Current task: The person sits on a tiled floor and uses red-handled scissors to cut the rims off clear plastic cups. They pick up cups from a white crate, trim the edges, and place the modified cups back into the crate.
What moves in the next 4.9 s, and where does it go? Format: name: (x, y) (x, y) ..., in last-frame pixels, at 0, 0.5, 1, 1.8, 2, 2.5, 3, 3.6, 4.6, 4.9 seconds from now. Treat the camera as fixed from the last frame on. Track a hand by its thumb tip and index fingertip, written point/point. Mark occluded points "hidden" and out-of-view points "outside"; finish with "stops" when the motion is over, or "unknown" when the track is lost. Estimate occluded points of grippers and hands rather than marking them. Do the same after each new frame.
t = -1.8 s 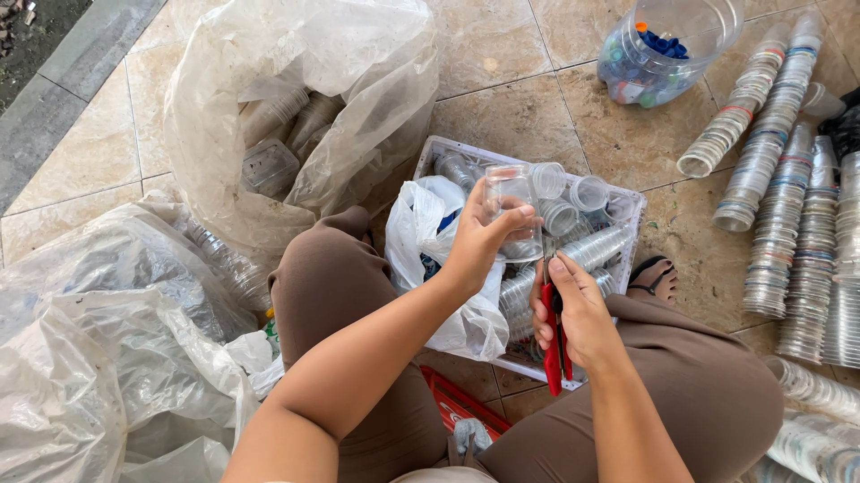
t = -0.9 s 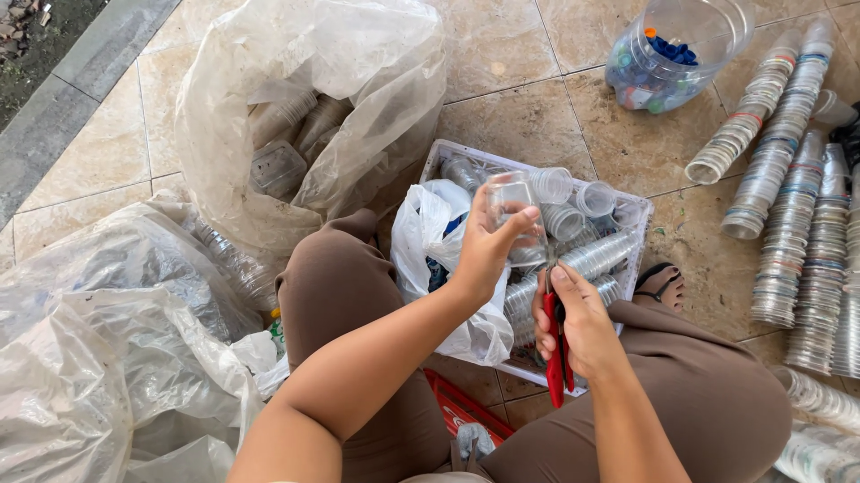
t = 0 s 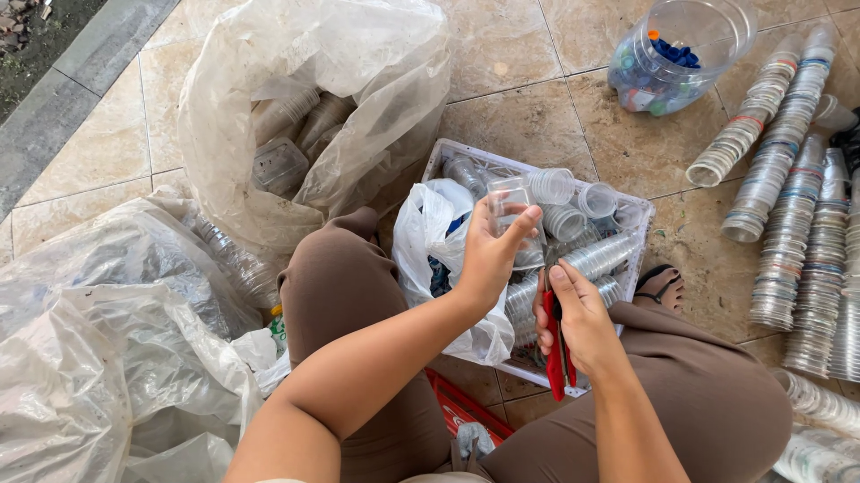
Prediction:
clear plastic cup: (516, 223) (534, 222) (532, 228) (516, 217) (517, 216) (519, 224) (521, 229) (444, 184) (533, 233) (542, 231)
red-handled cutting tool: (555, 325) (570, 323) (578, 332) (568, 330) (569, 328) (596, 296) (598, 279) (516, 318) (598, 282) (612, 276)
left hand: (535, 209)/(510, 193) (526, 215)/(530, 200) (552, 223)/(526, 203) (537, 207)/(511, 189) (538, 204)/(513, 187) (529, 200)/(519, 208) (543, 214)/(522, 210) (430, 149)/(429, 163) (514, 205)/(525, 188) (554, 229)/(531, 206)
right hand: (561, 266)/(540, 289) (579, 262)/(558, 282) (579, 268)/(560, 287) (570, 265)/(552, 285) (571, 262)/(552, 283) (586, 259)/(583, 241) (557, 264)/(565, 268) (499, 274)/(502, 279) (575, 255)/(579, 252) (589, 246)/(597, 238)

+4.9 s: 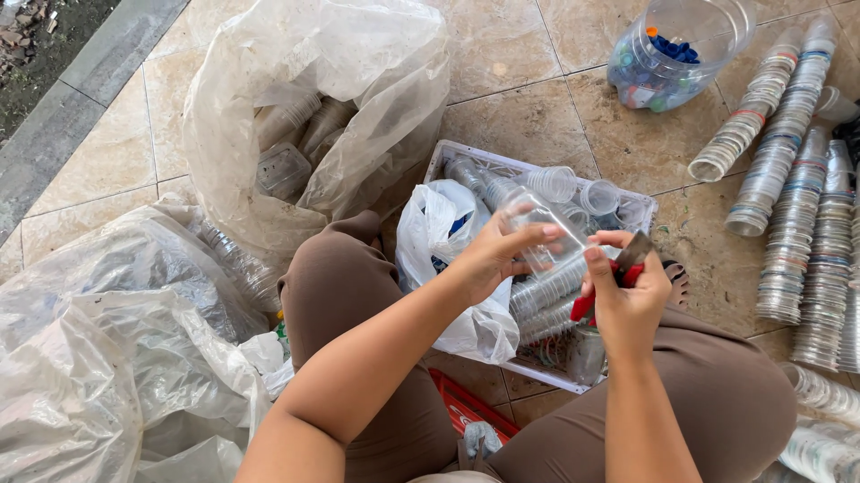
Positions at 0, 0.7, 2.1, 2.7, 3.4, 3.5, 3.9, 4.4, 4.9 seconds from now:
clear plastic cup: (542, 232) (521, 220) (522, 226) (528, 233) (536, 241) (539, 245) (540, 247) (548, 268) (542, 265)
red-handled cutting tool: (613, 276) (591, 273) (591, 276) (596, 276) (595, 277) (598, 272) (599, 276) (608, 286) (616, 294)
left hand: (554, 230)/(531, 207) (555, 242)/(507, 182) (556, 247)/(506, 189) (562, 257)/(516, 198) (562, 271)/(527, 202) (565, 273)/(531, 206) (561, 282)/(536, 208) (572, 305)/(559, 233) (565, 296)/(555, 236)
right hand: (589, 247)/(598, 238) (561, 267)/(570, 242) (565, 269)/(567, 241) (574, 271)/(574, 242) (585, 274)/(571, 242) (587, 272)/(572, 242) (601, 275)/(573, 254) (610, 263)/(573, 252) (594, 275)/(594, 284)

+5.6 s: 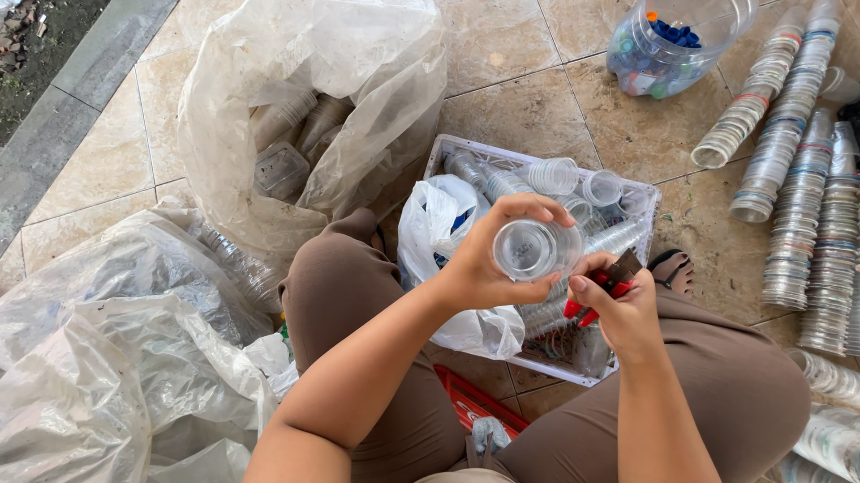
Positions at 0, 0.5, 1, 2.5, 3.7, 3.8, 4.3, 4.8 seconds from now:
clear plastic cup: (536, 250) (538, 254) (539, 248) (545, 223) (530, 238) (537, 248) (519, 235) (512, 227)
left hand: (564, 274)/(549, 221) (562, 266)/(555, 227) (562, 276)/(548, 215) (558, 260)/(542, 176) (558, 247)/(519, 195) (575, 270)/(536, 215) (552, 250)/(511, 206) (519, 224)/(497, 180)
right hand: (572, 281)/(578, 280) (569, 273)/(578, 271) (571, 283)/(570, 299) (580, 262)/(573, 260) (590, 247)/(577, 261) (586, 245)/(584, 267) (571, 250)/(583, 247) (568, 265)/(586, 252)

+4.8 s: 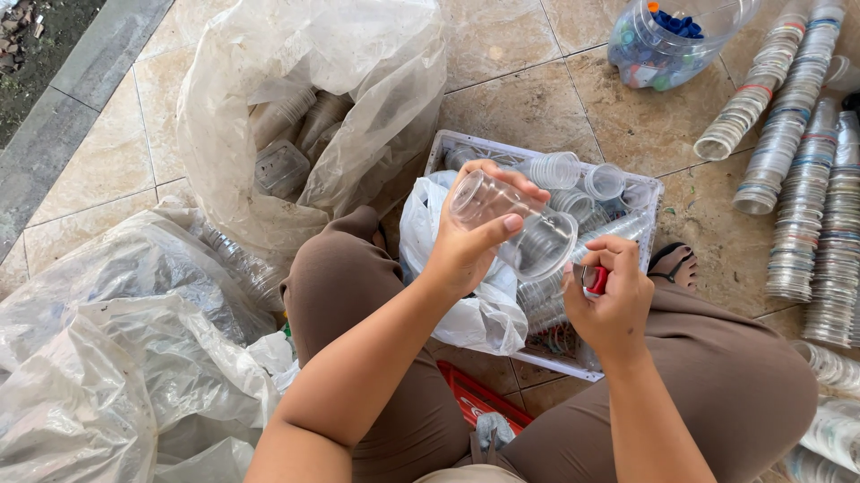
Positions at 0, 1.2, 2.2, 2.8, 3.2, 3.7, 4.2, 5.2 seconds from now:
clear plastic cup: (512, 224) (533, 244) (535, 260) (530, 257) (525, 257) (532, 265) (542, 271) (547, 287)
red-handled cutting tool: (597, 279) (606, 279) (596, 280) (596, 287) (597, 287) (599, 291) (606, 293) (608, 300)
left hand: (519, 222)/(496, 178) (566, 258)/(531, 212) (565, 273)/(523, 231) (561, 274)/(520, 234) (552, 270)/(510, 230) (567, 285)/(526, 244) (574, 294)/(539, 248) (576, 313)/(545, 271)
right hand: (569, 262)/(587, 249) (593, 255)/(595, 259) (585, 255)/(588, 255) (587, 262)/(584, 259) (590, 263)/(604, 238) (591, 268)/(619, 227) (604, 267)/(622, 225) (572, 294)/(598, 274)

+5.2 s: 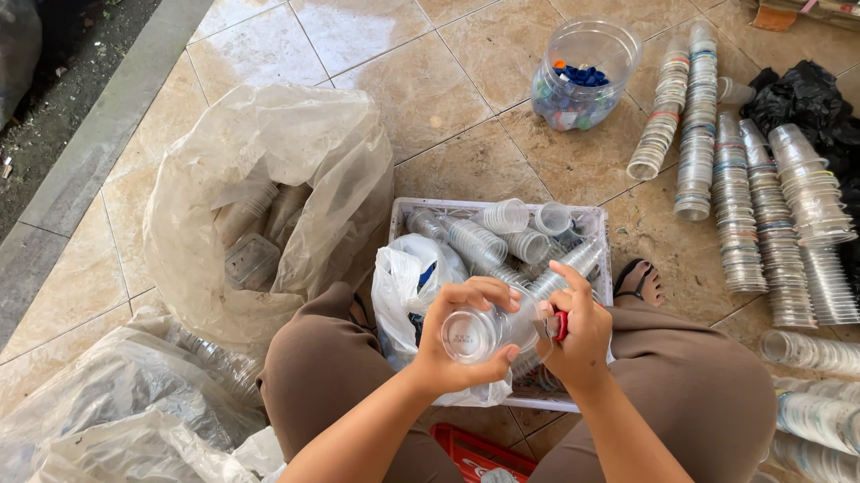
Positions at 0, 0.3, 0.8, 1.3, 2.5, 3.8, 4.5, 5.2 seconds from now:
clear plastic cup: (492, 329) (489, 331) (493, 327) (495, 339) (490, 351) (462, 309) (457, 310) (464, 319)
red-handled cutting tool: (559, 326) (557, 326) (554, 325) (558, 327) (553, 330) (540, 322) (530, 319) (540, 320)
left hand: (524, 348)/(487, 313) (523, 348)/(486, 315) (523, 347)/(490, 309) (524, 363)/(493, 323) (496, 383)/(491, 337) (480, 306)/(434, 279) (482, 305)/(432, 283) (495, 320)/(449, 292)
right hand: (524, 328)/(547, 302) (546, 302)/(550, 269) (537, 303)/(544, 270) (543, 305)/(547, 272) (527, 310)/(537, 275) (519, 303)/(542, 268) (523, 304)/(525, 263) (528, 306)/(531, 267)

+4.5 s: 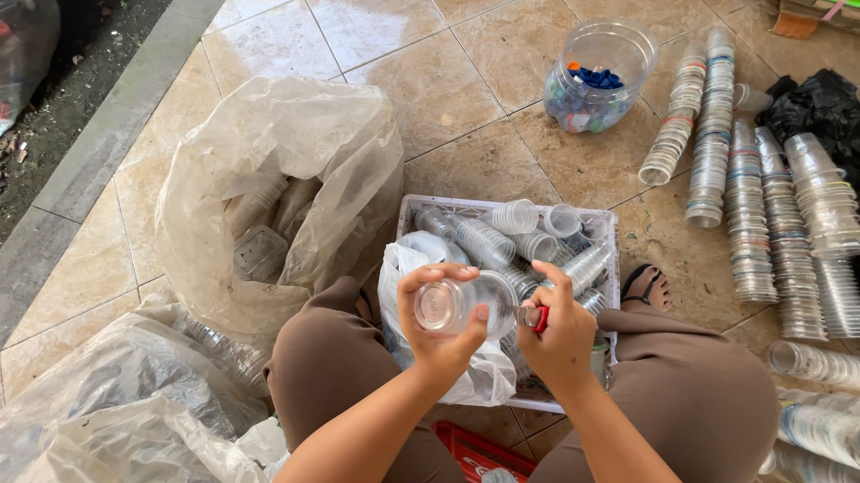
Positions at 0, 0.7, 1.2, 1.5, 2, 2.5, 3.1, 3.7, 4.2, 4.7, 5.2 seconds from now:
clear plastic cup: (465, 306) (472, 315) (470, 313) (472, 316) (475, 316) (457, 295) (467, 297) (468, 290) (418, 269) (414, 265) (473, 282)
red-handled cutting tool: (537, 318) (548, 319) (548, 330) (548, 328) (548, 328) (538, 319) (544, 335) (547, 335) (527, 309) (473, 336) (574, 339)
left hand: (490, 302)/(441, 278) (502, 317)/(457, 288) (498, 323)/(451, 288) (500, 326)/(455, 292) (501, 324)/(458, 293) (475, 287)/(434, 264) (492, 293)/(453, 260) (490, 287)/(455, 255) (424, 250)/(388, 225) (401, 236)/(389, 221) (461, 251)/(444, 223)
right hand: (530, 303)/(534, 262) (536, 305)/(540, 266) (538, 311)/(538, 274) (536, 307)/(540, 273) (541, 307)/(541, 272) (524, 308)/(542, 293) (518, 316)/(518, 299) (524, 308)/(516, 309) (510, 304)/(511, 294) (464, 354)/(481, 307) (560, 307)/(542, 287)

